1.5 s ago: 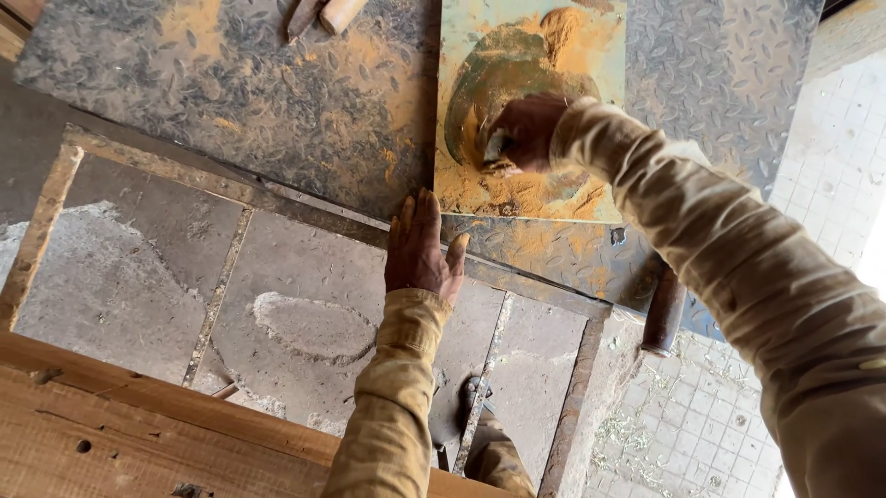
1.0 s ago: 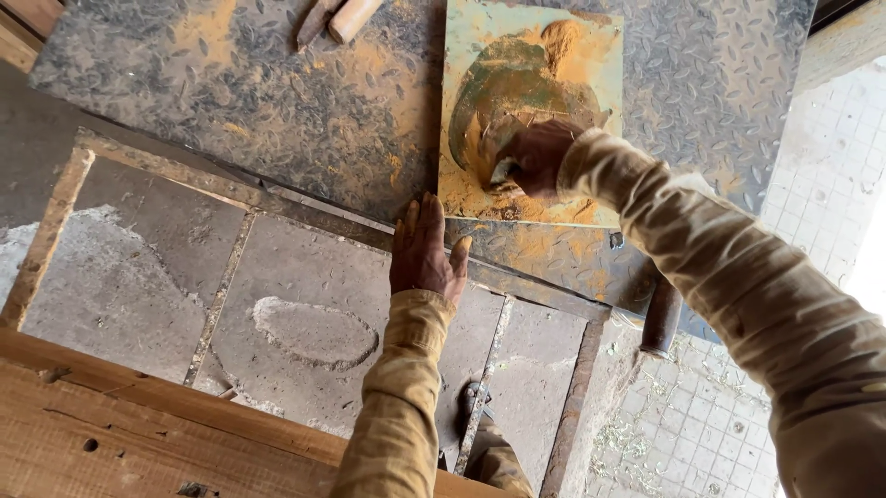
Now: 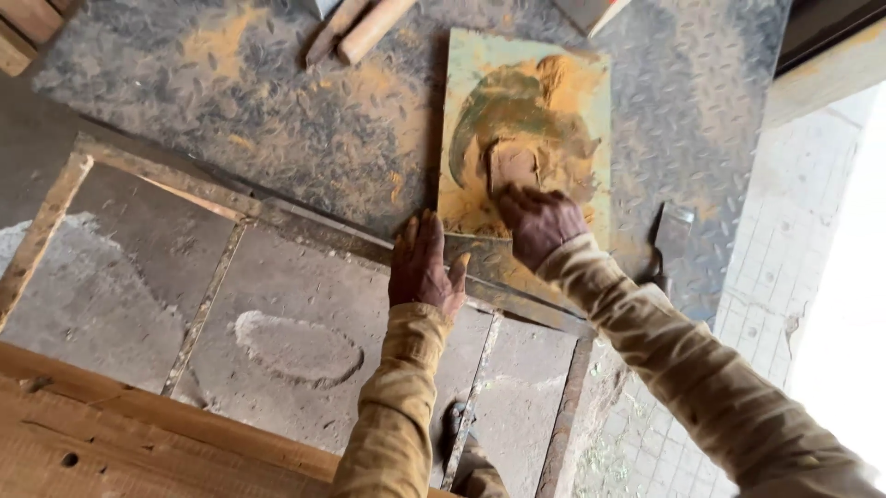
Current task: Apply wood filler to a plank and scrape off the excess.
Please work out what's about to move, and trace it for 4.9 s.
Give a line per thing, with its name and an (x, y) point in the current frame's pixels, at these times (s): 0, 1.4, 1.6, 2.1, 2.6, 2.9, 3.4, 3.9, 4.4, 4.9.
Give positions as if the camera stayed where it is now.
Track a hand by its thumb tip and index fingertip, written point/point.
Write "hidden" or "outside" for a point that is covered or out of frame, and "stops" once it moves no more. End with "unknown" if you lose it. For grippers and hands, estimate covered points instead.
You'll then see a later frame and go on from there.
flat metal scraper blade: (514, 173) (496, 147) (493, 162) (510, 168) (549, 133) (543, 117) (543, 140) (536, 162) (533, 163) (522, 161)
right hand: (523, 206)/(504, 188) (488, 167)/(513, 166) (493, 179)/(500, 183) (530, 181)/(499, 171) (555, 120)/(530, 130) (541, 111)/(552, 131) (544, 156)/(532, 154) (538, 174)/(530, 157) (531, 171)/(531, 156) (523, 173)/(529, 157)

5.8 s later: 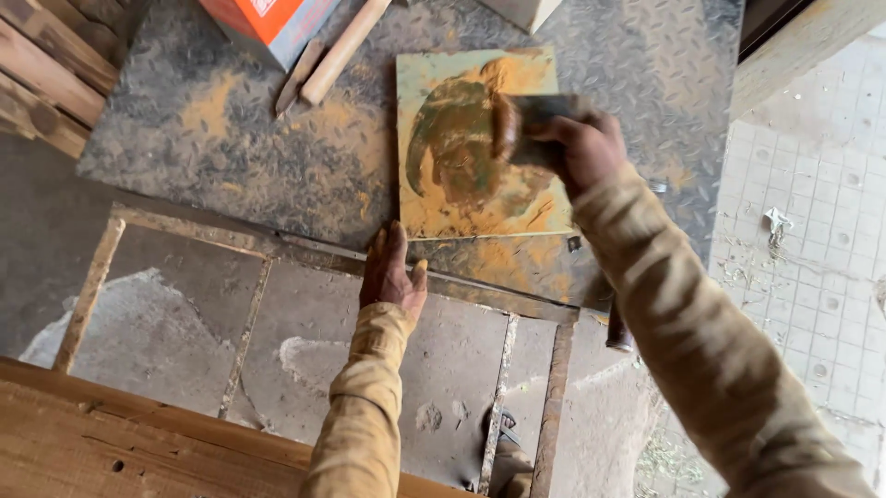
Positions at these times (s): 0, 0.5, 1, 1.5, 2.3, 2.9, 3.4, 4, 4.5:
flat metal scraper blade: (537, 130) (594, 310) (557, 462) outside outside outside outside (505, 492) outside
left hand: (423, 264)/(395, 222) (391, 324)/(362, 292) (362, 446)/(331, 407) (356, 459)/(321, 416) (346, 459)/(318, 410) (347, 448)/(320, 406) (347, 441)/(319, 401) stops
right hand: (538, 130)/(532, 115) (608, 312)/(595, 299) (568, 478)/(559, 441) outside outside/(486, 497) outside outside outside/(508, 484) outside/(449, 496)

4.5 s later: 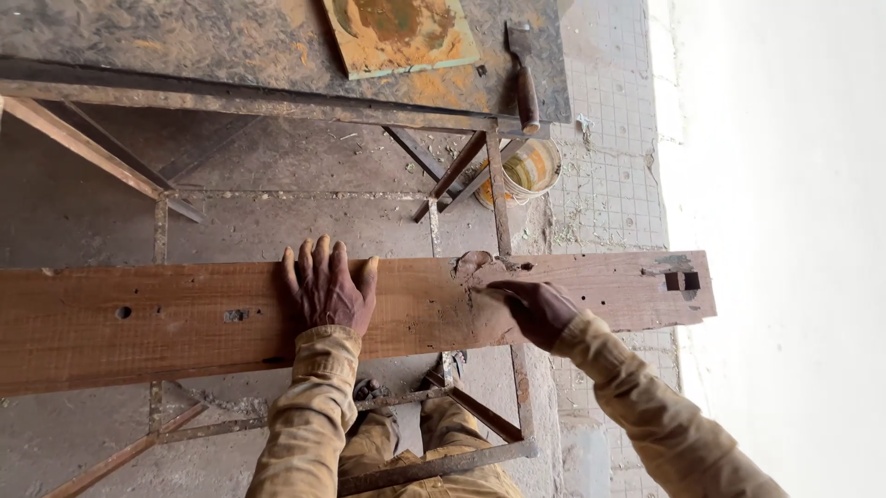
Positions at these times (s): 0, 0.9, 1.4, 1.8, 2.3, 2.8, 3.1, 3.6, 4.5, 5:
flat metal scraper blade: (496, 293) (513, 299) (486, 274) (473, 268) (478, 244) (492, 245) (488, 268) (488, 288) (533, 60) outside
left hand: (374, 262)/(338, 244) (370, 259)/(337, 245) (371, 257)/(339, 245) (374, 259)/(342, 248) (370, 261)/(340, 245) (369, 266)/(339, 250) (374, 264)/(343, 254) (372, 257)/(340, 250) (353, 238)/(318, 225) (366, 255)/(336, 247)
right hand: (502, 288)/(480, 279) (531, 305)/(508, 296) (490, 288)/(484, 276) (474, 278)/(456, 266) (488, 249)/(467, 243) (496, 252)/(477, 255) (512, 278)/(487, 270) (494, 311)/(483, 298) (549, 42)/(541, 44) outside

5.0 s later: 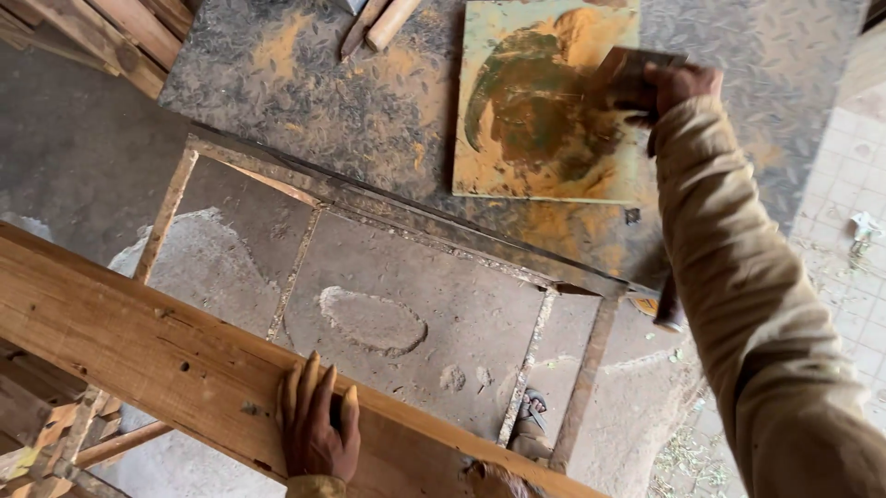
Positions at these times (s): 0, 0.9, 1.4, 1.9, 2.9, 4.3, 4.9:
flat metal scraper blade: (637, 80) (603, 35) (605, 35) (608, 34) (611, 238) (509, 447) (526, 447)
left hand: (353, 390)/(332, 369) (353, 392)/(333, 372) (356, 394)/(336, 374) (356, 395)/(336, 375) (350, 379)/(334, 354) (370, 337)/(354, 324) (374, 336)/(358, 322)
right hand: (650, 62)/(638, 67) (622, 10)/(622, 13) unknown

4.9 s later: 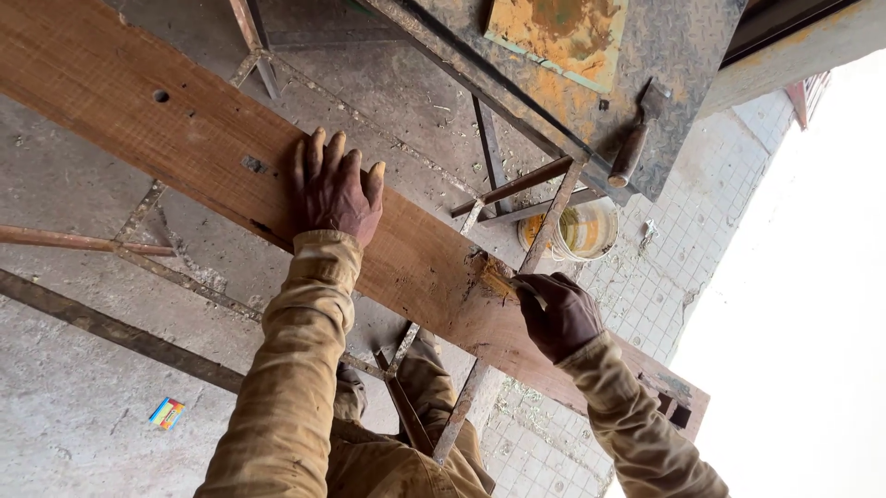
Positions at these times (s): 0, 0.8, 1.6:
flat metal scraper blade: (515, 284) (519, 266) (532, 280)
right hand: (520, 291)/(512, 280) (525, 270)/(518, 261) (534, 284)/(526, 271)

